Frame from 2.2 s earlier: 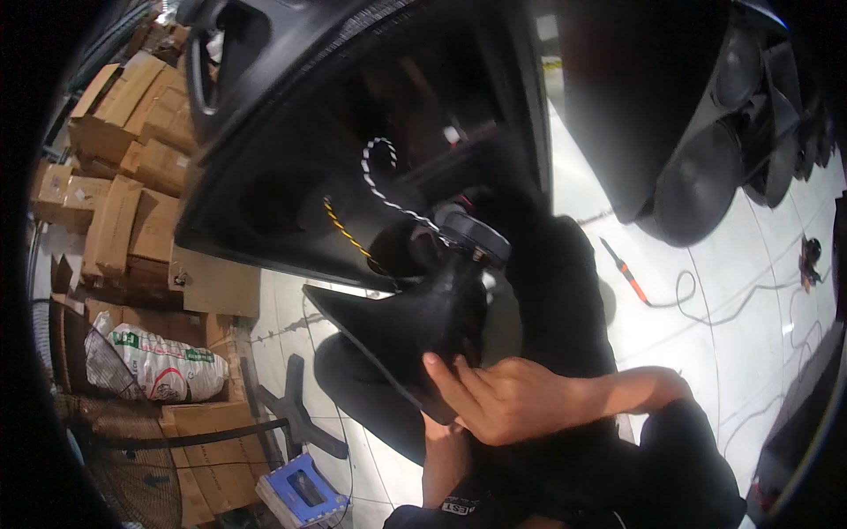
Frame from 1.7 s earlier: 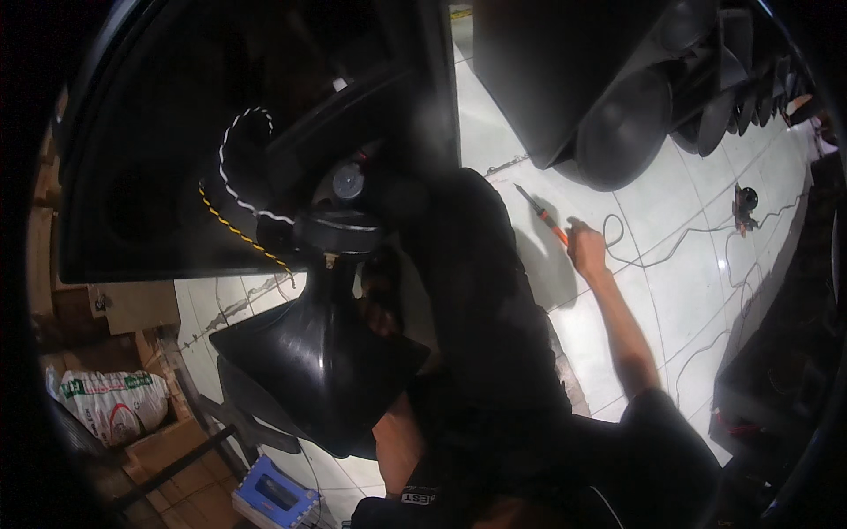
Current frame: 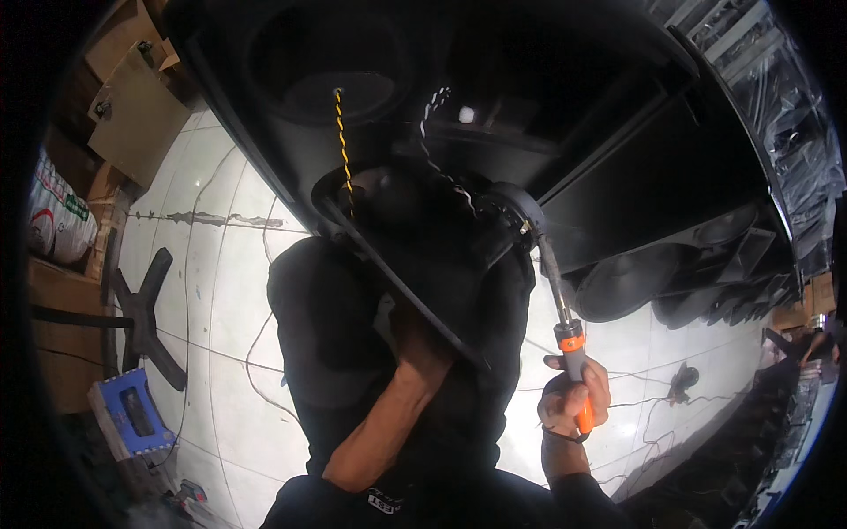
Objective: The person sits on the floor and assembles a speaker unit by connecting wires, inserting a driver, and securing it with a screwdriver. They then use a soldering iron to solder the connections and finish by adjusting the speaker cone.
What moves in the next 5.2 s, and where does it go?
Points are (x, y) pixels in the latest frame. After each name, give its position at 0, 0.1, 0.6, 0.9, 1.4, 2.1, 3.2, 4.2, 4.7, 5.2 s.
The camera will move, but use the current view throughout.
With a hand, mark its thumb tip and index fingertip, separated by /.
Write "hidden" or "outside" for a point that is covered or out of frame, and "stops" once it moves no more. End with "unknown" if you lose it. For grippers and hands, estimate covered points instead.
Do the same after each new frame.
orange and grey soldering iron: (569, 337) (567, 332) (560, 332) (559, 331) (561, 330) (560, 325) (559, 324) (559, 323) (556, 324) (562, 329)
right hand: (576, 389)/(585, 368) (576, 383)/(583, 365) (564, 379)/(582, 353) (563, 379)/(580, 356) (564, 377)/(573, 355) (569, 371)/(582, 347) (566, 371)/(579, 344) (564, 368)/(572, 344) (558, 369)/(569, 347) (559, 378)/(574, 355)

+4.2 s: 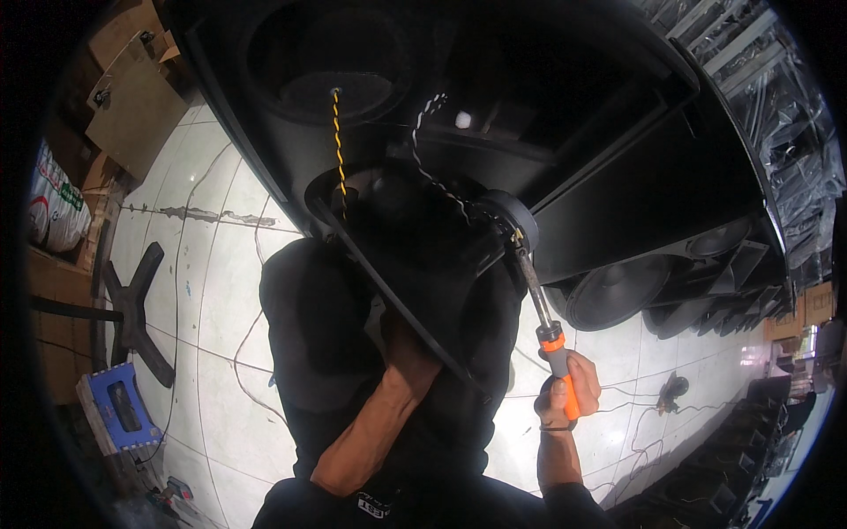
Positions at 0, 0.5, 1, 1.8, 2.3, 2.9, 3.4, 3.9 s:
left hand: (446, 322)/(441, 307) (424, 311)/(434, 301) (435, 320)/(436, 309) (440, 319)/(438, 305) stops
right hand: (554, 381)/(562, 357) (548, 382)/(559, 360) (548, 391)/(563, 369) (540, 385)/(557, 367) (542, 385)/(557, 367) (542, 385)/(562, 366) (534, 379)/(533, 380) (535, 382)/(525, 383)

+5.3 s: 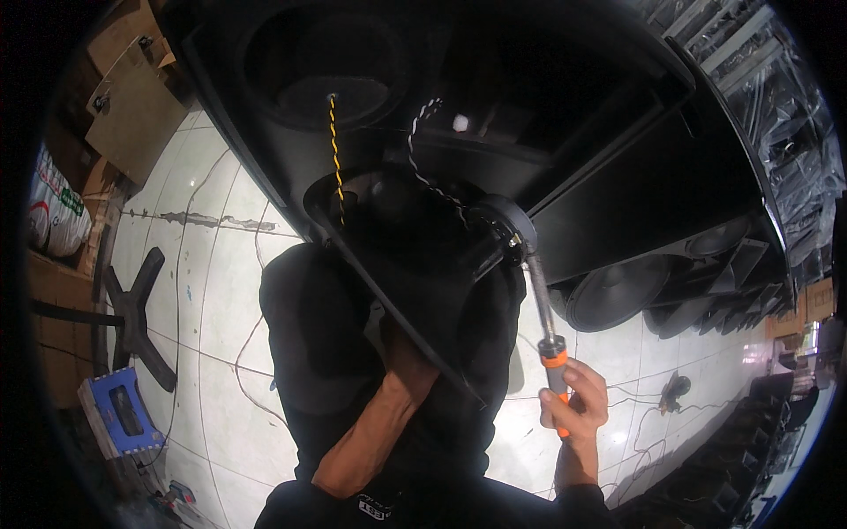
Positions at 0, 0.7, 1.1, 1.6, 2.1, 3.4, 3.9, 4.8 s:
black horn tweeter with round driver: (435, 280) (402, 285) (370, 303) (343, 307) (353, 304) (504, 136) stops
orange and grey soldering iron: (552, 350) (561, 345) (525, 331) (516, 327) (520, 332) (520, 332) hidden hidden
large black speaker cabinet: (414, 87) (414, 87) (414, 87) (414, 87) (414, 87) (414, 87) (414, 87) (411, 111)
left hand: (424, 317)/(438, 309) (411, 323)/(426, 320) (368, 357)/(384, 357) (322, 403)/(342, 404) (353, 330)/(376, 332) (444, 141)/(406, 135) unknown
right hand: (539, 389)/(532, 395) (547, 370)/(554, 359) (512, 359)/(513, 346) (502, 343)/(509, 331) (540, 317)/(550, 300) (563, 204)/(583, 190) (487, 301)/(508, 272) (413, 232)/(418, 215)

